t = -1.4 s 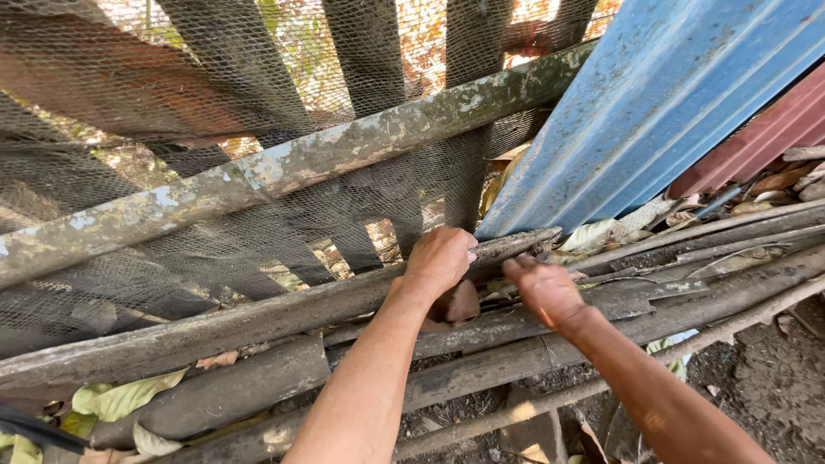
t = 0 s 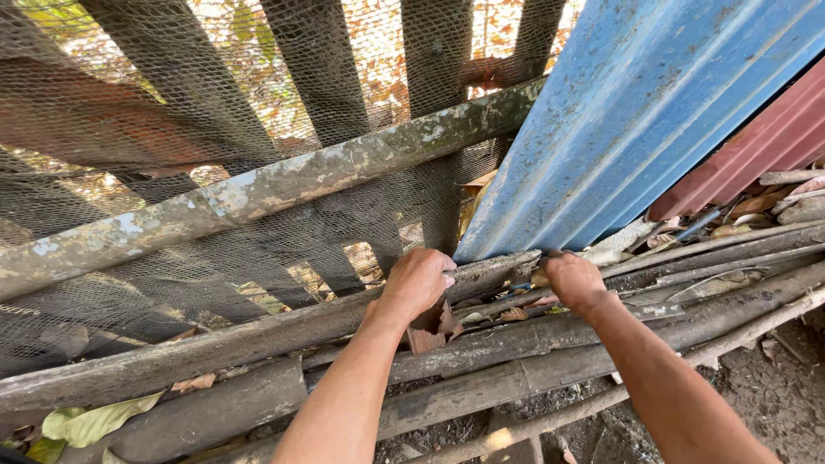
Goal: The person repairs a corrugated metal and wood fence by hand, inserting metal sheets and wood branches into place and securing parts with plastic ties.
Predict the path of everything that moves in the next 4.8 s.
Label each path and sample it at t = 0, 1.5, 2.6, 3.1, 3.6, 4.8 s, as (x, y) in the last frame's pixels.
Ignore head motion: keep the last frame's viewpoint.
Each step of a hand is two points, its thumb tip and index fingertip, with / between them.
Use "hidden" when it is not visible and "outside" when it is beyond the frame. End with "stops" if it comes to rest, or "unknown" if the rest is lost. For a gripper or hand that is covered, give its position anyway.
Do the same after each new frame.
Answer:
large pale green leaf: (101, 420) (101, 420) (101, 420) (101, 420) (101, 420) (96, 461)
left hand: (453, 282)/(453, 269) (457, 280)/(456, 268) (455, 277)/(454, 263) (455, 275)/(455, 261) (435, 293)/(437, 276) outside
right hand: (558, 275)/(557, 274) (550, 287)/(552, 283) (698, 377)/(706, 381) (725, 423)/(722, 407) (536, 312)/(521, 292) (146, 455)/(163, 447)

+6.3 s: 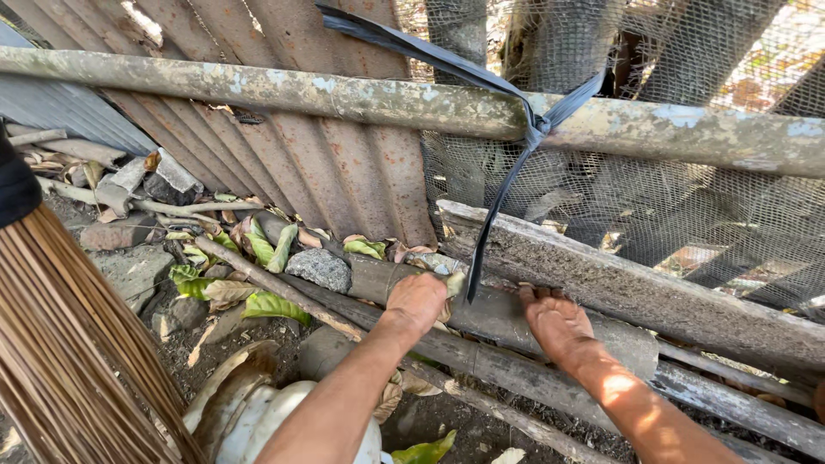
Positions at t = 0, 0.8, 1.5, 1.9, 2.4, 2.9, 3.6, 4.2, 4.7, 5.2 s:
left hand: (430, 298)/(435, 297) (431, 286)/(431, 286) (395, 254)/(397, 256) (403, 318)/(402, 311) (371, 253)/(371, 244) (356, 250)/(360, 252) (414, 338)/(430, 325) (402, 253)/(380, 248) (385, 243)/(386, 248) (386, 238)/(383, 233)
right hand: (555, 304)/(534, 293) (511, 286)/(518, 281) (524, 252)/(558, 229) (519, 254)/(553, 232) (519, 252)/(554, 228) (523, 252)/(555, 228) (514, 251)/(550, 229) stops

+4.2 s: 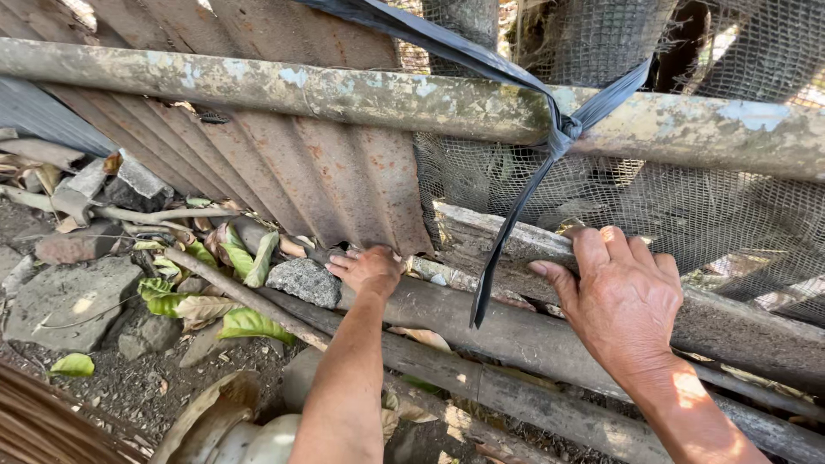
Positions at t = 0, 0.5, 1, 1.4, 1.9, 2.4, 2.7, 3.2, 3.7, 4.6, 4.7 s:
tan dry leaf: (423, 338) (423, 338) (423, 338) (423, 338) (423, 338) (444, 333) (481, 456) outside hidden hidden hidden
left hand: (401, 263)/(376, 257) (381, 252)/(383, 257) (382, 248)/(378, 243) (446, 399)/(458, 371) (417, 316)/(409, 310) (426, 303)/(432, 307) (463, 394)/(474, 398) (417, 442)/(413, 399) outside (369, 427)/(365, 387) (368, 419)/(367, 393)

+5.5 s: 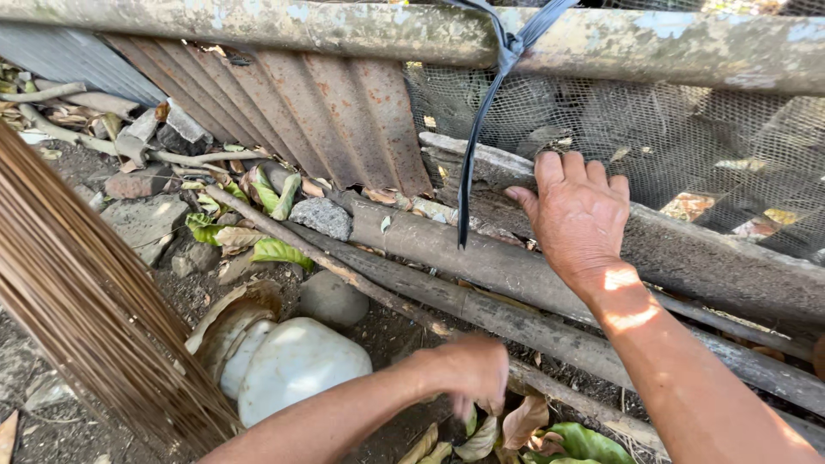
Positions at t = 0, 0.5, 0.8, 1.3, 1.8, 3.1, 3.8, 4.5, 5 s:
bright green ribbed leaf: (281, 253) (281, 253) (281, 253) (281, 253) (281, 253) (281, 253) (328, 256) hidden hidden
left hand: (485, 383)/(480, 397) (526, 307)/(478, 313) (552, 306)/(511, 305) (445, 365)/(439, 324) (544, 428)/(540, 414) (300, 241)/(282, 252) (354, 260)/(348, 278) (514, 320)/(493, 318) (500, 290)/(496, 298)
right hand: (511, 195)/(547, 172) (514, 196)/(550, 172) (515, 196)/(554, 173) (515, 197)/(550, 171) (515, 198)/(551, 170) (513, 187)/(557, 181) (540, 207)/(550, 179) outside outside

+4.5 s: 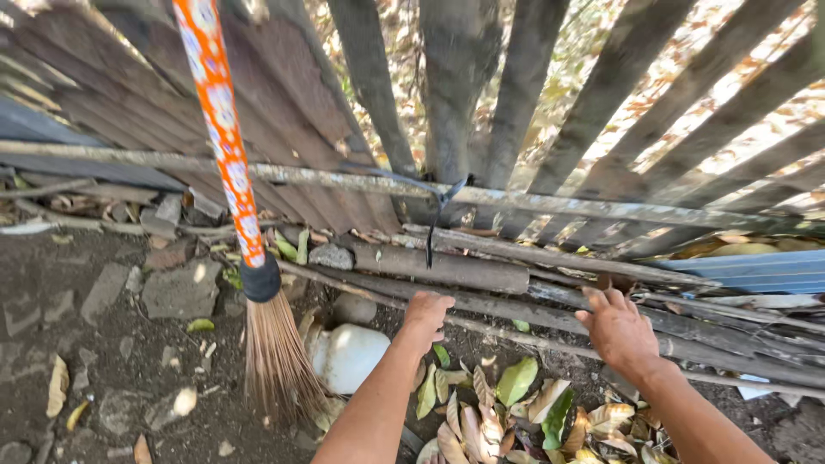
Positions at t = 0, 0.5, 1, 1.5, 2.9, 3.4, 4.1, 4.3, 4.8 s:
left hand: (452, 301)/(443, 301) (445, 293)/(444, 295) (318, 334)/(316, 337) (174, 278)/(180, 277) (165, 168)/(177, 161) (202, 160)/(192, 141) (209, 160)/(201, 142) stops
right hand: (580, 314)/(590, 285) (568, 346)/(561, 337) (482, 402)/(488, 370) (273, 331)/(292, 310) (227, 289)/(248, 277) (261, 230)/(269, 218) (252, 222)/(282, 210) (266, 224)/(292, 215) (291, 226)/(294, 219)

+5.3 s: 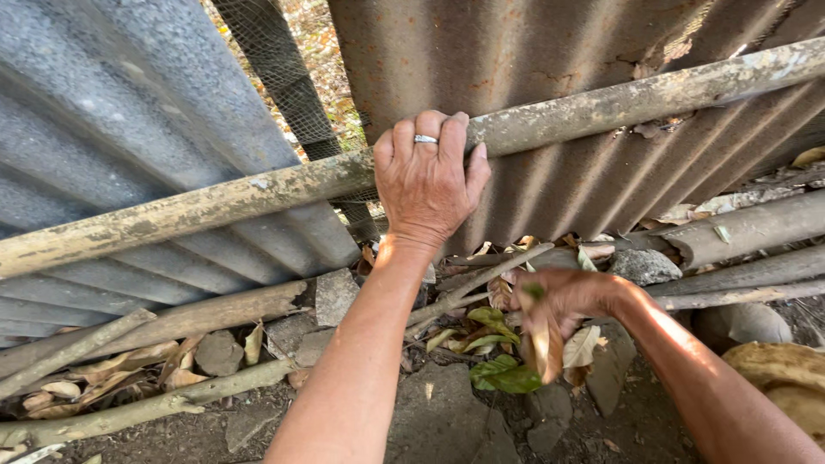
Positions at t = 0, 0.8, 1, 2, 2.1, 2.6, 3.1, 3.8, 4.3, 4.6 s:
long curled pale green leaf: (586, 260) (586, 260) (595, 272) (655, 426) (655, 426) (655, 426) (655, 426) hidden hidden hidden
small green ribbed leaf: (591, 290) (591, 290) (591, 290) (591, 290) (588, 254) (683, 385) (672, 371) stops
bunch of green leaves: (503, 365) (503, 365) (503, 365) (503, 365) (503, 365) (503, 365) (503, 365) (504, 362) (518, 388) (658, 457)
brown dry leaf: (544, 343) (546, 438) stops
right hand: (525, 312)/(514, 292) (532, 296)/(538, 284) (548, 280)/(541, 269) (591, 297)/(585, 294) (597, 291)/(589, 289) (625, 381)/(608, 373) (557, 353)/(532, 306) (546, 330)/(526, 290) (544, 346)/(524, 344) (565, 353)/(549, 330)

